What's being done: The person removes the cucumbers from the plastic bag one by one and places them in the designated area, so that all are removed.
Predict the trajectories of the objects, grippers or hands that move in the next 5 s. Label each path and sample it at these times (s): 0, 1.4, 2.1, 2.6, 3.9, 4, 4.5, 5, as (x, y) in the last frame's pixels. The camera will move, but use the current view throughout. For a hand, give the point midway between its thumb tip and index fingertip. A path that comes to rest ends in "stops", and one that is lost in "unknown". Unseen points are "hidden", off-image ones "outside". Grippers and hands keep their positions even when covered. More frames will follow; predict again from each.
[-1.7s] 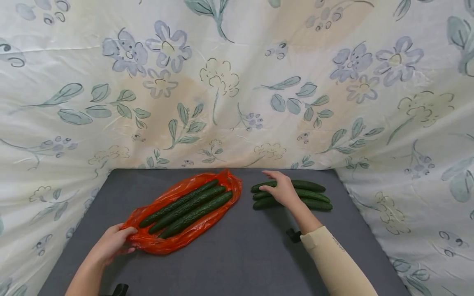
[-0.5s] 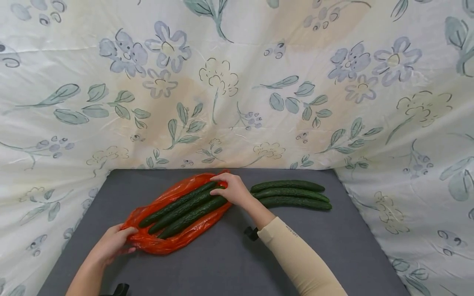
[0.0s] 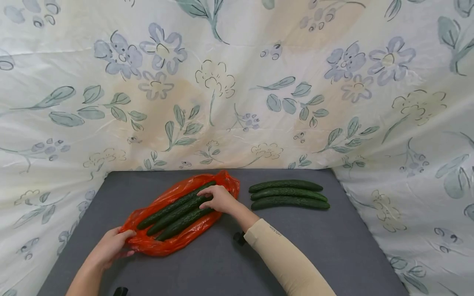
green cucumber: (194, 216) (181, 208) (200, 194) (228, 190) (285, 198) (289, 199) (296, 202) (296, 203)
right hand: (199, 202) (193, 202) (212, 191) (244, 187) (295, 199) (298, 201) (304, 204) (303, 201)

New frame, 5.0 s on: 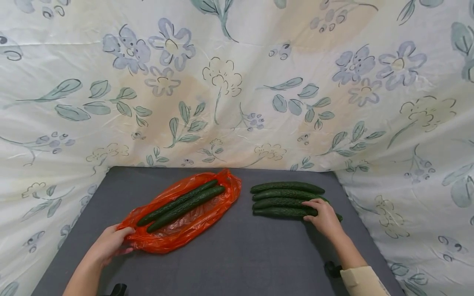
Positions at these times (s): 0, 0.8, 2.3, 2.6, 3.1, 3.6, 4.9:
green cucumber: (185, 207) (185, 207) (185, 207) (185, 208) (186, 210) (187, 209) (203, 191)
right hand: (305, 212) (276, 192) (195, 194) (190, 202) (194, 205) (195, 203) (213, 190)

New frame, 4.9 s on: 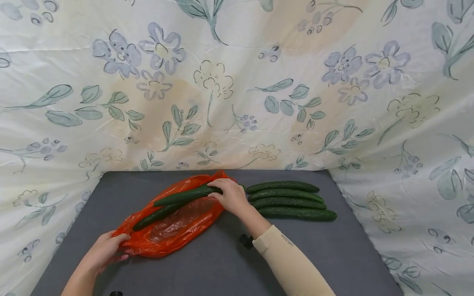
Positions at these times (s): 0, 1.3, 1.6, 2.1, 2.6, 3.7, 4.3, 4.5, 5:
green cucumber: (199, 192) (257, 201) (268, 208) (285, 214) (293, 222) stops
right hand: (208, 191) (266, 201) (277, 208) (293, 215) (301, 222) (300, 217) (278, 196) (267, 191) (240, 186)

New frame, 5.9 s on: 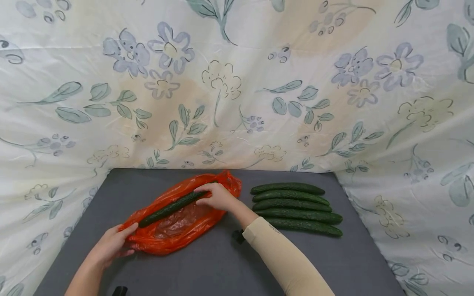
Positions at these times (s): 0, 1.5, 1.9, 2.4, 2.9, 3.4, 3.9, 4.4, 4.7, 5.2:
green cucumber: (178, 205) (183, 216) (182, 208) (187, 202) (204, 197) (225, 199) (247, 204) (268, 211) (280, 216) (294, 223)
right hand: (196, 197) (193, 209) (192, 201) (200, 195) (217, 191) (239, 196) (258, 203) (279, 210) (291, 216) (307, 225)

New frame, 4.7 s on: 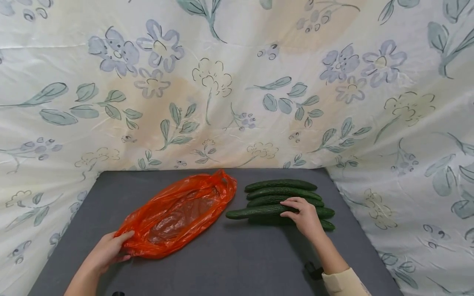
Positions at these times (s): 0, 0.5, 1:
green cucumber: (273, 211) (287, 219) (296, 228)
right hand: (283, 211) (299, 220) (308, 231)

